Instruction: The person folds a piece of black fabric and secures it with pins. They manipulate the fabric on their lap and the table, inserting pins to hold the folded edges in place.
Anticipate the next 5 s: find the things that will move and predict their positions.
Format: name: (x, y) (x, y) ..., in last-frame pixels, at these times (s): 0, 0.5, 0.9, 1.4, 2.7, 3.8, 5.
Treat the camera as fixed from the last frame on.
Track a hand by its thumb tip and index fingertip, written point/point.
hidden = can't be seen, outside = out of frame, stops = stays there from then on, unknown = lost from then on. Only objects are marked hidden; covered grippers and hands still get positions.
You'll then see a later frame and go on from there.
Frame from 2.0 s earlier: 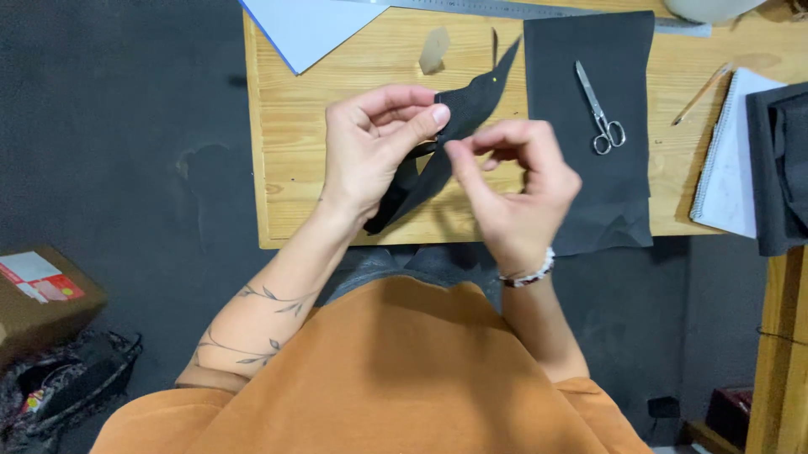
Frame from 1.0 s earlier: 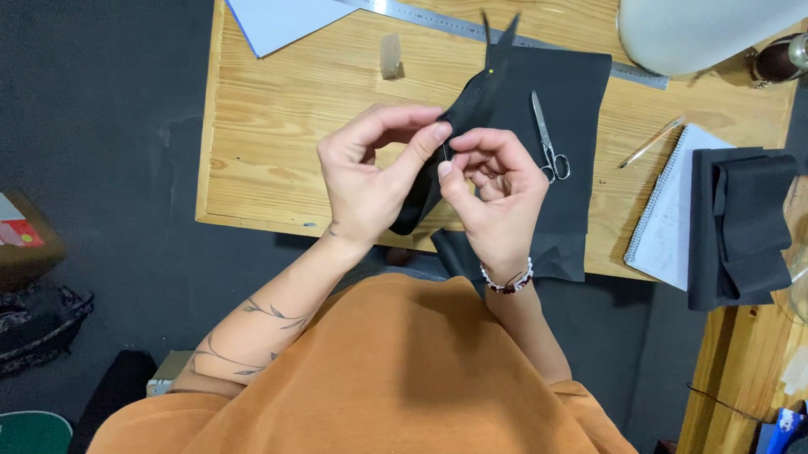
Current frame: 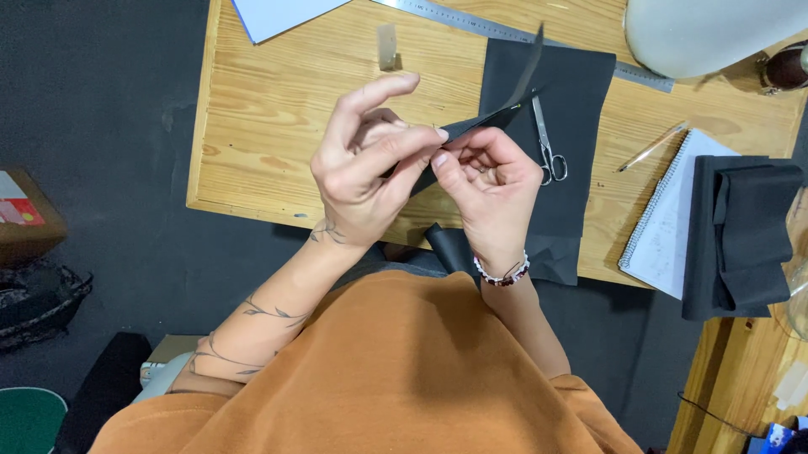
black fabric piece with pointed ends: (462, 129) (450, 123) (425, 131) (433, 127) (456, 205) (459, 216) (451, 207)
yellow-headed sewing pin: (502, 111) (488, 90) hidden hidden hidden hidden hidden
silver sewing pin: (435, 146) (430, 143) (420, 139) (426, 153) hidden hidden hidden
left hand: (432, 133)/(437, 132) (421, 128)/(418, 115) (406, 115)/(403, 113) (408, 123)/(399, 131) (456, 182)/(454, 136) (460, 186)/(469, 165) (450, 182)/(453, 168)
right hand: (436, 155)/(450, 152) (431, 151)/(439, 145) (423, 149)/(433, 141) (430, 160)/(461, 171) (481, 173)/(487, 170) (480, 171)/(488, 154) (475, 174)/(486, 160)

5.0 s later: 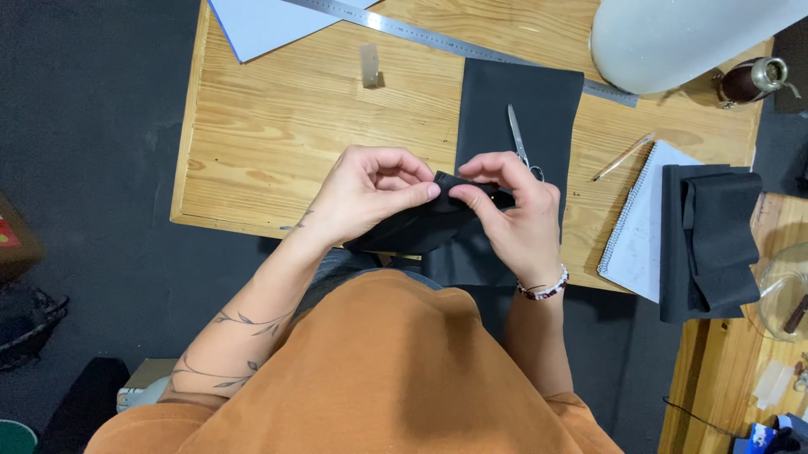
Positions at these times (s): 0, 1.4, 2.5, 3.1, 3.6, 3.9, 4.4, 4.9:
black fabric piece with pointed ends: (432, 217) (421, 221) (435, 202) (430, 184) (414, 201) (415, 202) (419, 204) (423, 203)
yellow-headed sewing pin: hidden (469, 157) (454, 181) (471, 183) hidden hidden hidden hidden
left hand: (430, 193)/(433, 180) (436, 184)/(431, 170) (418, 174)/(409, 140) (416, 166)/(414, 152) (421, 169)/(418, 158) (422, 174)/(418, 162) (428, 178)/(422, 161) (419, 174)/(414, 156)
right hand: (453, 185)/(463, 171) (431, 195)/(438, 200) (466, 193)/(492, 180) (452, 210)/(439, 184) (431, 201)/(414, 169) (435, 202)/(417, 170) (440, 202)/(422, 170) (456, 201)/(436, 171)

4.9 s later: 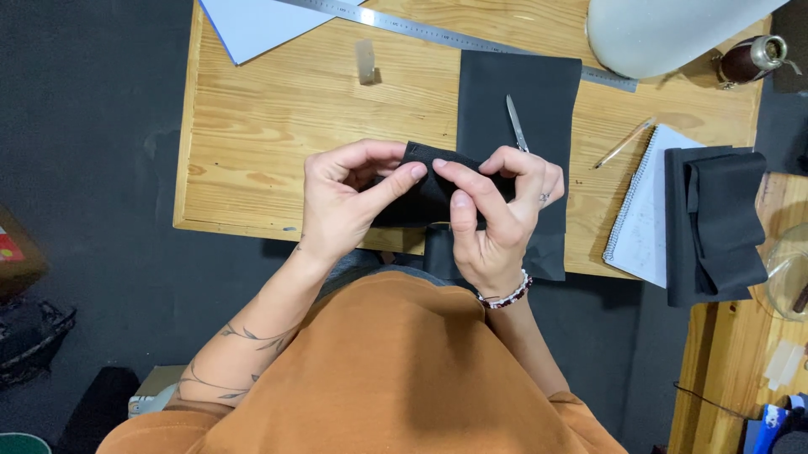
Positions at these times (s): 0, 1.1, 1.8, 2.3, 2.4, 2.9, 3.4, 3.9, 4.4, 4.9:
black fabric piece with pointed ends: (427, 195) (440, 194) (437, 191) (376, 181) (380, 186) (366, 167) (329, 176) (272, 187) (250, 182) (221, 170)
yellow-headed sewing pin: hidden (456, 173) (445, 166) (382, 151) (385, 159) (383, 156) (339, 170) (285, 172) (263, 162) (264, 171)
silver sewing pin: hidden hidden hidden hidden hidden hidden hidden (246, 121) (220, 109) (230, 122)
left hand: (421, 167)/(416, 149) (405, 161)/(401, 146) (400, 153)/(398, 140) (327, 146)/(326, 137) (332, 154)/(328, 144) (322, 155)/(318, 144) (298, 134)/(295, 126) (254, 138)/(248, 131) (232, 130)/(230, 121) (224, 121)/(222, 113)
right hand: (460, 191)/(438, 163) (500, 181)/(511, 143) (490, 177)/(494, 172) (443, 138)/(456, 131) (438, 141)/(451, 134) (452, 139)/(449, 139) (356, 74)/(330, 105) (262, 91)/(263, 108) (238, 91)/(243, 94) (222, 87)/(221, 98)

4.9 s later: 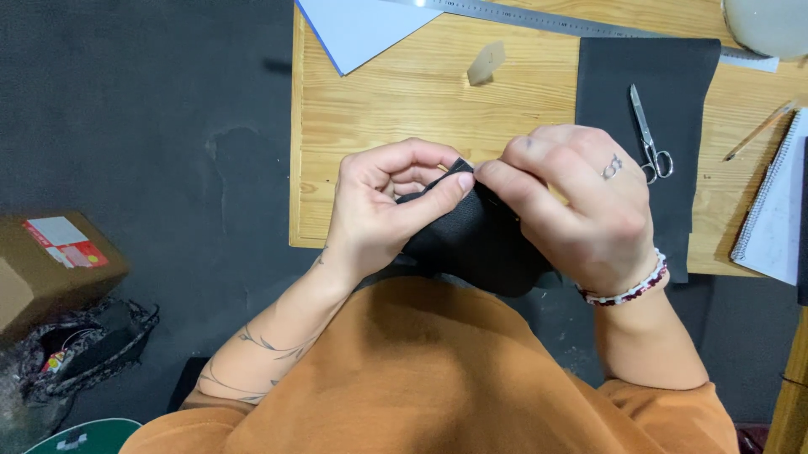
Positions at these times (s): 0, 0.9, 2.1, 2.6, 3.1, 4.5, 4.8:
black fabric piece with pointed ends: (480, 240) (509, 262) (494, 212) (497, 207) (492, 214) (485, 209) (487, 207)
yellow-headed sewing pin: (523, 238) (520, 253) (516, 193) (519, 189) hidden hidden hidden
silver sewing pin: (494, 190) (494, 206) (479, 182) hidden hidden hidden hidden
left hand: (468, 183)/(461, 173) (469, 218)/(480, 204) (456, 182)/(466, 164) (472, 181)/(481, 170) (487, 188)/(499, 188) (476, 193)/(486, 175) (475, 182)/(481, 171)
right hand: (500, 158)/(488, 165) (499, 184)/(520, 175) (527, 203)/(539, 177) (534, 190)/(557, 143) (516, 178)/(505, 171) (511, 181)/(511, 168) (517, 171)/(547, 159)

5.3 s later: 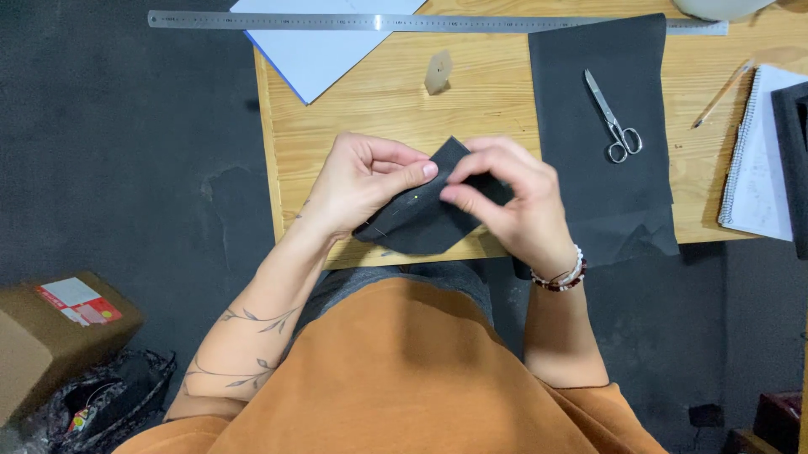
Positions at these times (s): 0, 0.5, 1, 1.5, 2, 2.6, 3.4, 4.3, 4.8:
black fabric piece with pointed ends: (427, 211) (419, 217) (425, 221) (432, 218) (434, 216) (434, 229) (448, 191) (432, 239) (403, 242)
yellow-headed sewing pin: (407, 203) (424, 199) (457, 180) (446, 178) (448, 178) (443, 211) (498, 150) (456, 212) (480, 219)
silver sewing pin: (371, 227) (387, 245) (391, 252) (391, 246) (389, 240) (385, 250) (416, 155) (427, 241) (434, 295)
left hand: (432, 173)/(434, 163) (432, 180)/(432, 173) (435, 189)/(434, 176) (430, 185)/(430, 172) (436, 185)/(435, 166) (433, 205)/(444, 190) (412, 176)/(415, 157) (423, 212)/(438, 201) (409, 202)/(421, 161)
right hand: (445, 190)/(452, 179) (431, 201)/(432, 196) (468, 175)/(470, 176) (458, 175)/(460, 177) (456, 173)/(457, 168) (455, 193)/(458, 185) (520, 161)/(538, 138) (456, 193)/(462, 167) (447, 211)/(444, 199)

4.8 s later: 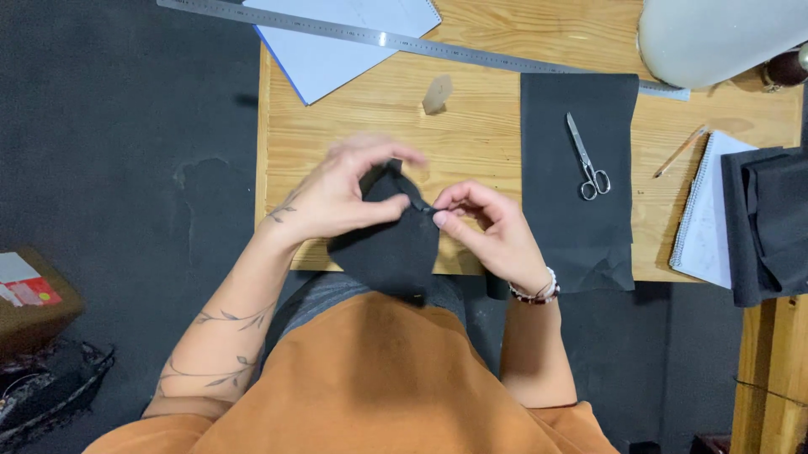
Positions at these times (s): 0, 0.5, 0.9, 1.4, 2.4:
black fabric piece with pointed ends: (394, 242) (424, 251) (479, 273) (501, 276) (526, 256)
yellow-headed sewing pin: (469, 228) (493, 238) (514, 246) (521, 238) (537, 220)
silver sewing pin: (418, 296) (457, 286) (539, 280) (552, 265) (581, 233)
left hand: (405, 204)/(422, 167) (450, 230)/(455, 210) (501, 249)/(507, 245) (523, 240)/(527, 228) (514, 218)/(513, 220)
right hand: (437, 219)/(436, 207) (456, 225)/(456, 223) (510, 229)/(510, 215) (533, 231)/(537, 231) (622, 224)/(616, 235)

